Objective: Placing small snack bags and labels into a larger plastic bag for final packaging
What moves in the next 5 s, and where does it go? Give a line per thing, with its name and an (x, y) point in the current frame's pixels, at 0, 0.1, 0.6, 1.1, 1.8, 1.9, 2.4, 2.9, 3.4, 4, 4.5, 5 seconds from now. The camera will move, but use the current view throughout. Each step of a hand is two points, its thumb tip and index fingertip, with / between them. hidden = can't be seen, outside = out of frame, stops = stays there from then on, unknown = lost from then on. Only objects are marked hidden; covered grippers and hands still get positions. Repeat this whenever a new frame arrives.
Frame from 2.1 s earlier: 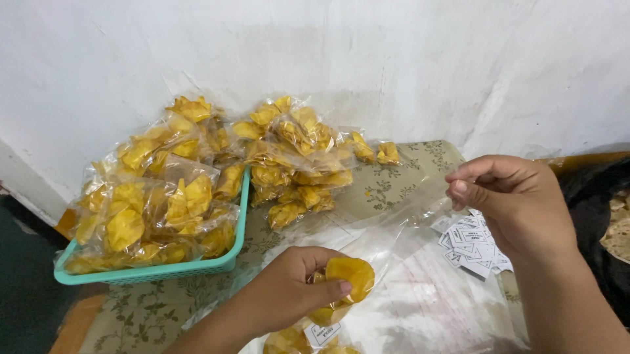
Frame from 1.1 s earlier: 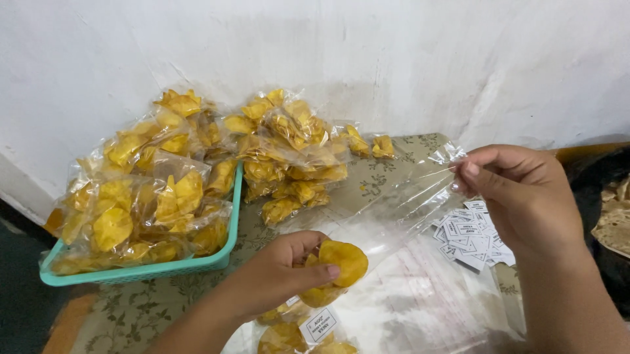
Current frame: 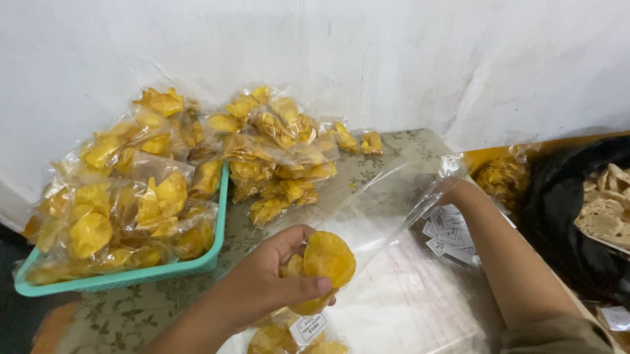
small clear bag of yellow chips: (333, 258) (332, 257) (332, 254) (327, 248) (326, 257) (326, 259) (322, 254) (319, 250) (319, 251) stops
white printed paper label: hidden hidden (455, 144) (445, 181) (411, 226) (403, 241) (376, 232) (362, 227) (344, 240) (345, 242) (340, 244) (339, 244)
left hand: (329, 282)/(329, 253) (329, 282)/(331, 253) (332, 275)/(333, 251) (330, 274)/(322, 250) (329, 273)/(319, 258) (329, 271)/(321, 257) (323, 254)/(312, 258) (321, 244)/(312, 255) (322, 241)/(318, 255) (324, 243)/(330, 241) (326, 242)/(330, 248) (315, 233)/(333, 233)
right hand: (421, 208)/(420, 201) (422, 198)/(421, 198) (447, 140)/(440, 141) (472, 174)/(447, 171) (420, 236)/(404, 232) (414, 230)/(394, 243) (381, 247)/(373, 234) (367, 235)/(359, 226) (361, 228)/(366, 239) (363, 223)/(362, 218) (358, 234)/(356, 229) (421, 177)/(426, 175)

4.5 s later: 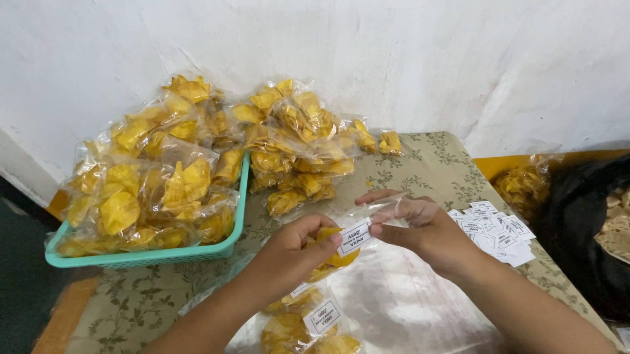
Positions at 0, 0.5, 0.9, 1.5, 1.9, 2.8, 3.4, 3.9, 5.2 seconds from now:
small clear bag of yellow chips: (339, 246) (337, 244) (341, 247) (356, 268) (340, 288) (377, 275) (468, 225) (466, 255) (465, 219)
white printed paper label: (353, 237) (353, 237) (357, 244) (361, 272) (354, 286) (392, 263) (479, 212) (470, 235) (480, 205)
large clear plastic bag: (390, 299) (390, 299) (390, 299) (390, 299) (390, 299) (390, 299) (390, 299) (375, 303) (384, 302)
left hand: (340, 234)/(343, 241) (330, 224)/(347, 226) (335, 233)/(349, 223) (332, 230)/(339, 242) (344, 244)/(342, 254) (365, 274)/(364, 236) (345, 263)/(340, 245) (334, 255)/(335, 260) (329, 250)/(331, 257)
right hand: (372, 229)/(370, 224) (440, 176)/(445, 174) (402, 216)/(396, 212) (387, 225)/(381, 184) (353, 294)/(353, 238) (392, 259)/(371, 233) (482, 206)/(477, 199) (469, 229)/(454, 230) (482, 207)/(468, 194)

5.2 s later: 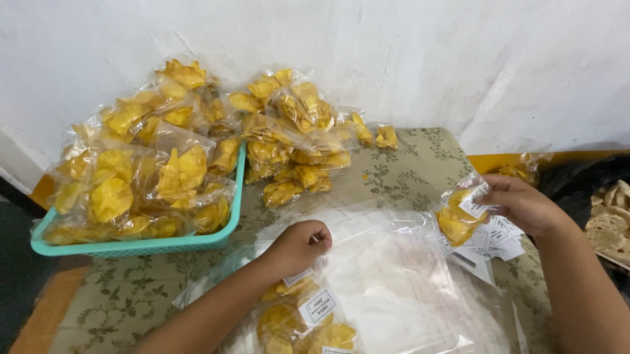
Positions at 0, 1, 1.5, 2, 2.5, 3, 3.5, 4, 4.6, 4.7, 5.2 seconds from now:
small clear bag of yellow chips: (461, 214) (451, 228) (453, 234) (488, 208) (469, 232) (358, 272) (353, 262) (363, 278) stops
white printed paper label: (475, 201) (464, 213) (465, 219) (500, 192) (480, 212) (375, 261) (370, 253) (379, 272) stops
large clear plastic bag: (384, 293) (385, 294) (389, 295) (394, 295) (396, 295) (400, 295) (386, 296) (382, 300) (386, 311) stops
left hand: (327, 242)/(329, 249) (326, 238)/(328, 245) (338, 242)/(338, 242) (416, 239)/(449, 245) (422, 226)/(425, 236) (435, 222)/(435, 210) (351, 312)/(320, 251) (351, 321)/(324, 257) (356, 335)/(333, 269) stops
right hand: (477, 202)/(464, 189) (464, 215)/(447, 203) (465, 220)/(449, 209) (496, 196)/(483, 187) (479, 216)/(463, 206) (381, 259)/(386, 257) (388, 258)/(391, 256) (414, 315)/(377, 328) (410, 346)/(359, 348) (410, 345)/(363, 346) (388, 336)/(358, 338)

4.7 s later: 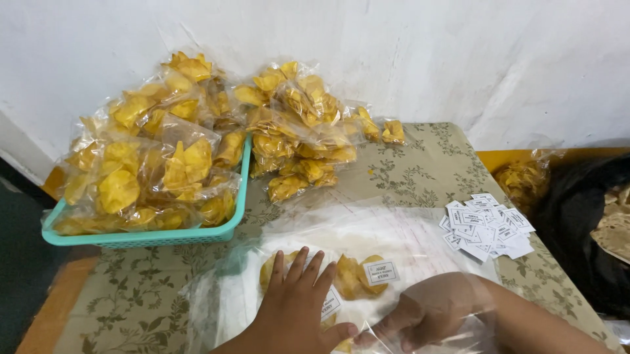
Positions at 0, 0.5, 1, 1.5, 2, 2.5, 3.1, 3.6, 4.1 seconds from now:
small clear bag of yellow chips: (393, 132) (393, 132) (393, 132) (396, 129) (412, 118) (360, 252) (381, 278) (364, 252) (364, 254)
large clear plastic bag: (386, 308) (383, 307) (403, 298) stops
left hand: (355, 332)/(334, 265) (358, 329)/(332, 265) (355, 329)/(332, 264) (340, 312)/(331, 263) (381, 263)/(375, 250) (368, 250)/(368, 214) (382, 302)/(401, 272) (367, 270)/(380, 247) (363, 279)/(373, 253)
right hand: (412, 344)/(363, 344) (389, 334)/(358, 336) (449, 197)/(441, 199) (393, 160)/(395, 148) (450, 136)/(425, 123) (431, 352)/(381, 335) (467, 208)/(466, 203) (476, 199)/(483, 192) (517, 188)/(428, 192)

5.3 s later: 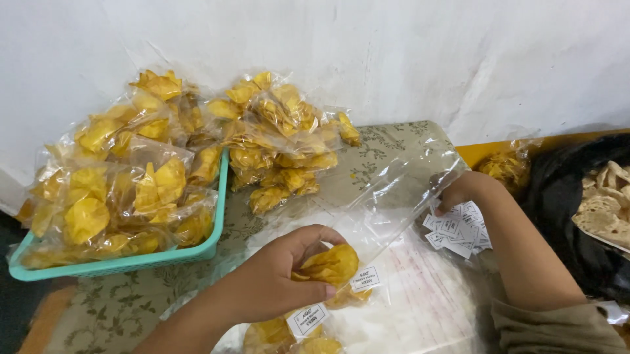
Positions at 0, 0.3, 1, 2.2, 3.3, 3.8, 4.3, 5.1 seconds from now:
small clear bag of yellow chips: (335, 263) (336, 264) (336, 263) (324, 243) (348, 279) (338, 283) (353, 281) (478, 271)
white printed paper label: hidden hidden (418, 189) (363, 240) (357, 265) (340, 267) (359, 285) (500, 256)
left hand: (332, 288)/(345, 252) (335, 293)/(347, 253) (334, 289)/(347, 252) (332, 264)/(340, 225) (341, 250)/(348, 237) (333, 240)/(339, 243) (345, 248)/(329, 230) (349, 282)/(347, 269)
right hand: (439, 216)/(435, 200) (448, 182)/(435, 183) (445, 170)/(440, 174) (421, 227)/(412, 214) (375, 250)/(366, 240) (389, 221)/(388, 202) (365, 265)/(365, 255) (502, 249)/(510, 251)

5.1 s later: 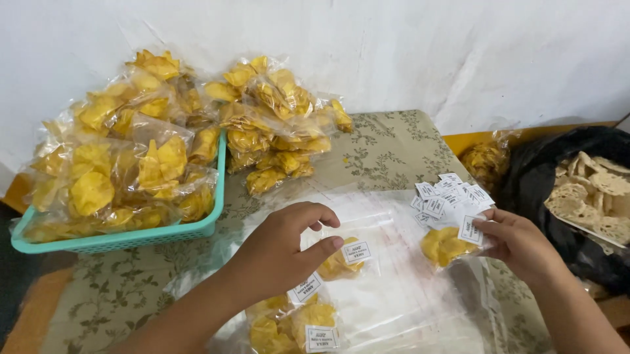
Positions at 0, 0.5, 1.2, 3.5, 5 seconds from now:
small clear bag of yellow chips: (452, 243) (398, 299) (382, 335) (346, 268) (350, 259)
small clear bag of yellow chips: (341, 116) (341, 116) (341, 116) (341, 116) (389, 62)
white printed paper label: (471, 229) (423, 288) (406, 322) (368, 256) (364, 256)
large clear plastic bag: (369, 290) (357, 291) (349, 275) stops
left hand: (337, 241)/(335, 232) (258, 315)/(254, 285) outside/(239, 311) (248, 321)/(242, 305) (329, 243)/(328, 219)
right hand: (473, 223)/(480, 224) (423, 268)/(400, 255) (407, 287)/(380, 280) (368, 263)/(376, 267) (410, 118)/(409, 84)

